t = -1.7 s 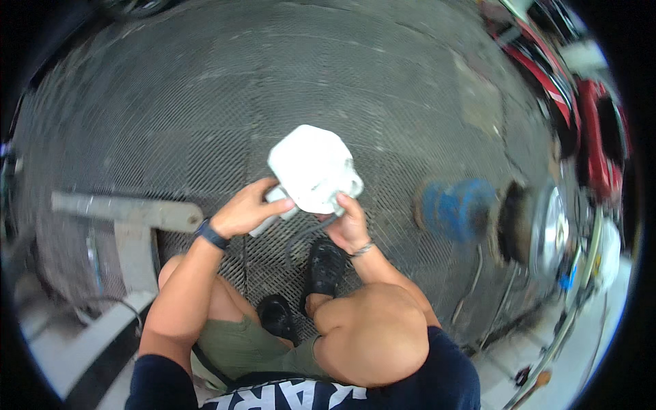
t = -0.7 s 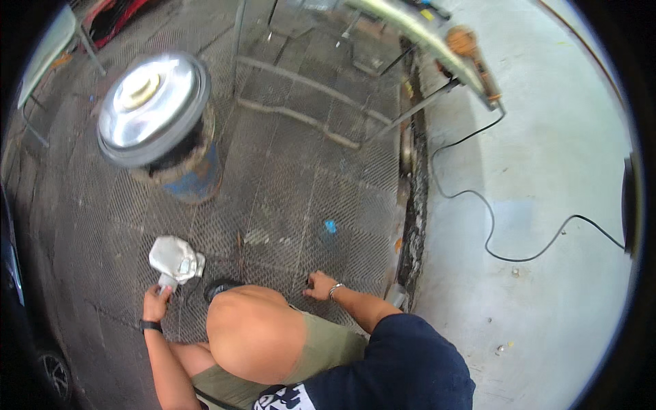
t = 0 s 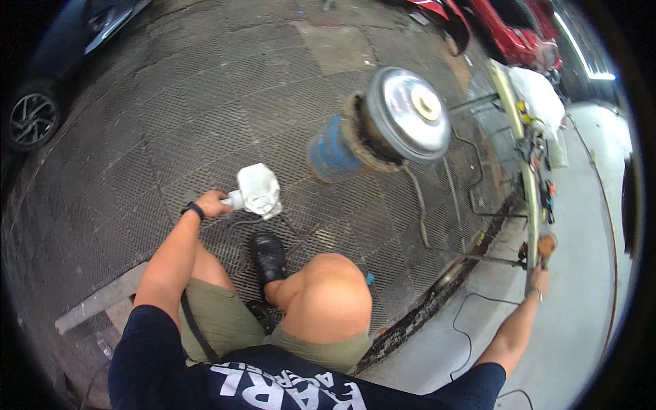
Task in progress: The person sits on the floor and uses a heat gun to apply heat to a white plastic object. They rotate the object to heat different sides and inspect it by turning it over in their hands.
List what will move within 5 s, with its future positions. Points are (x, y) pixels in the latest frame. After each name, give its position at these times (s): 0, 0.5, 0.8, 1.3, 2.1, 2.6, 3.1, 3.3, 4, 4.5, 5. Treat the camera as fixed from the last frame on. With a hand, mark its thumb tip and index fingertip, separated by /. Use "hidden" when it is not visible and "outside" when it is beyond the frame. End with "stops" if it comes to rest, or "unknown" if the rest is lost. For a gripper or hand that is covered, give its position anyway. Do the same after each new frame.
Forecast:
orange heat gun: (546, 247) (434, 262) (345, 235) (302, 205) (313, 198) (300, 204) (298, 208) (304, 195) (283, 195) (297, 182) (300, 204)
left hand: (228, 210)/(224, 202) (234, 214)/(230, 208) (234, 204)/(227, 196) (229, 208)/(223, 198) (214, 208)/(211, 199) (209, 209)/(207, 200) (209, 209)/(207, 200) (209, 207)/(207, 199) (212, 208)/(209, 199) (208, 213)/(204, 205) (207, 213)/(203, 205)
right hand: (537, 259)/(540, 265) (428, 301)/(431, 296) (361, 269)/(357, 265) (324, 232)/(322, 221) (328, 221)/(321, 221) (320, 224)/(312, 224) (316, 229)/(308, 229) (319, 220)/(311, 219) (302, 218)/(295, 218) (312, 207)/(305, 200) (319, 226)/(310, 223)

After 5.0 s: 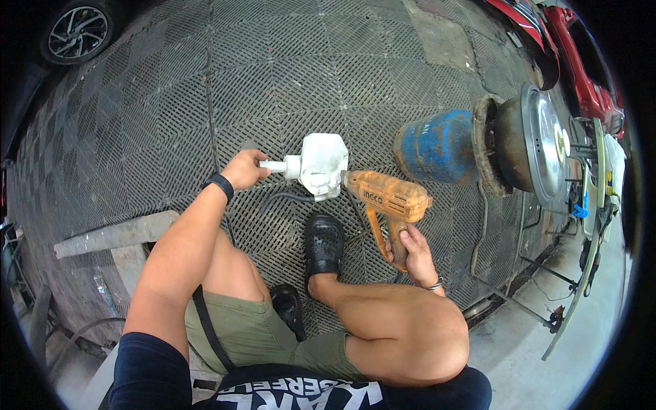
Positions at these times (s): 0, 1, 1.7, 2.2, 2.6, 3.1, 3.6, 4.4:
orange heat gun: (390, 198) (373, 205) (387, 195) (391, 183) (373, 183) (376, 177) (395, 180) (383, 201)
right hand: (402, 229)/(390, 222) (390, 235)/(376, 228) (400, 225)/(388, 219) (401, 216)/(390, 210) (388, 218)/(374, 212) (389, 214)/(375, 207) (407, 214)/(394, 209) (396, 231)/(385, 226)

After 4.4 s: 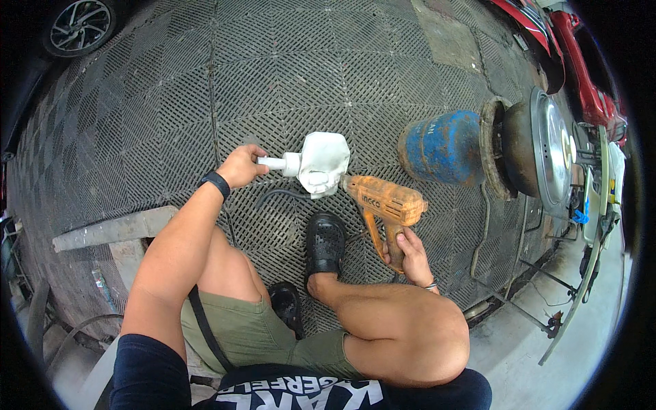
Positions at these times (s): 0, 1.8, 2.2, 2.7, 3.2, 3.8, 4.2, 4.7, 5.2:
orange heat gun: (387, 201) (371, 194) (384, 191) (391, 191) (374, 201) (390, 194) (394, 191) (389, 200) (406, 186)
right hand: (400, 232)/(388, 226) (388, 228)/(373, 222) (399, 223)/(385, 218) (404, 224)/(392, 218) (394, 231)/(380, 224) (405, 225)/(393, 218) (408, 223)/(397, 215) (408, 229)/(395, 224) (419, 218)/(407, 213)

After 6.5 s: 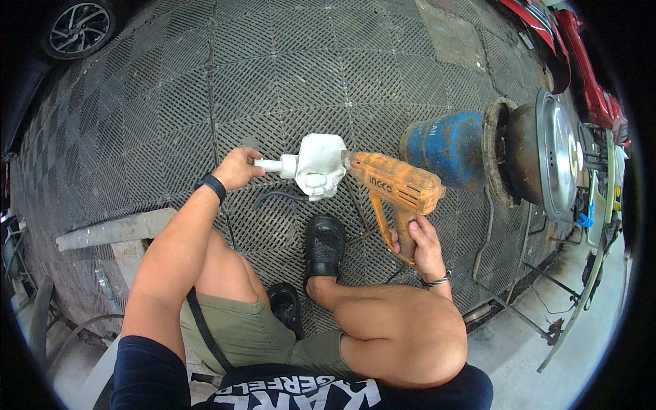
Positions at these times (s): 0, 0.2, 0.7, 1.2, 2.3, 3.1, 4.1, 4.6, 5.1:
orange heat gun: (398, 183) (400, 190) (387, 207) (374, 208) (375, 205) (404, 195) (377, 207) (372, 201) (381, 191)
right hand: (412, 220)/(398, 213) (414, 223)/(400, 220) (402, 237)/(389, 232) (394, 239)/(378, 233) (397, 237)/(381, 232) (415, 228)/(405, 223) (397, 238)/(382, 230) (390, 235)/(375, 230) (398, 228)/(382, 222)

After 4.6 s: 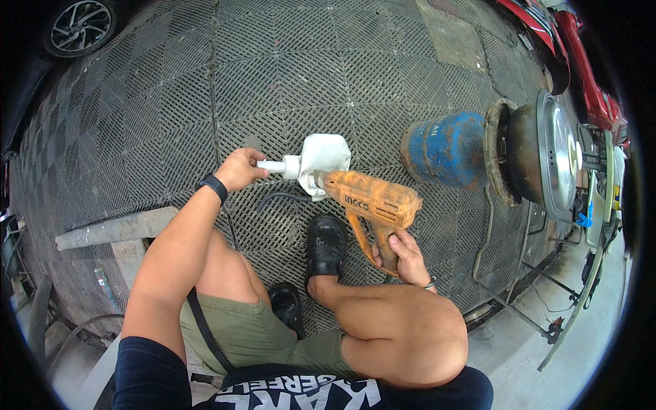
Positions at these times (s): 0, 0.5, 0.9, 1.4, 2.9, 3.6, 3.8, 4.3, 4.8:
white plastic reservoir with black hose: (322, 162) (320, 164) (323, 165) (323, 164) (300, 137) stops
orange heat gun: (374, 200) (383, 191) (403, 194) (382, 210) (376, 175) (378, 175) (374, 181) (355, 186) (347, 178)
left hand: (265, 173)/(262, 162) (264, 173)/(262, 161) (264, 173)/(261, 161) (264, 172)/(262, 160) (252, 163)/(241, 152) stops
right hand: (393, 234)/(376, 229) (400, 227)/(384, 221) (415, 228)/(402, 222) (399, 242)/(385, 235) (389, 211)/(378, 205) (392, 208)/(381, 204) (387, 214)/(375, 208) (372, 219)/(358, 213) (365, 213)/(351, 208)

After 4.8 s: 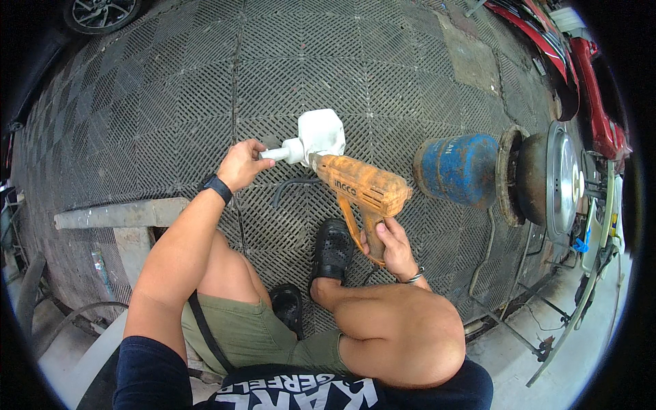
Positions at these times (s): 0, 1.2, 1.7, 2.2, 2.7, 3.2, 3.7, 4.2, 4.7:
orange heat gun: (365, 187) (387, 164) (393, 163) (396, 169) (387, 188) (375, 197) (393, 182) (371, 193) (363, 183)
right hand: (380, 221)/(365, 216) (398, 198)/(383, 193) (403, 195)/(390, 190) (405, 201)/(393, 193) (398, 220)/(386, 214) (392, 230)/(378, 223) (402, 216)/(389, 210) (386, 226)/(373, 219) (379, 217)/(365, 209)

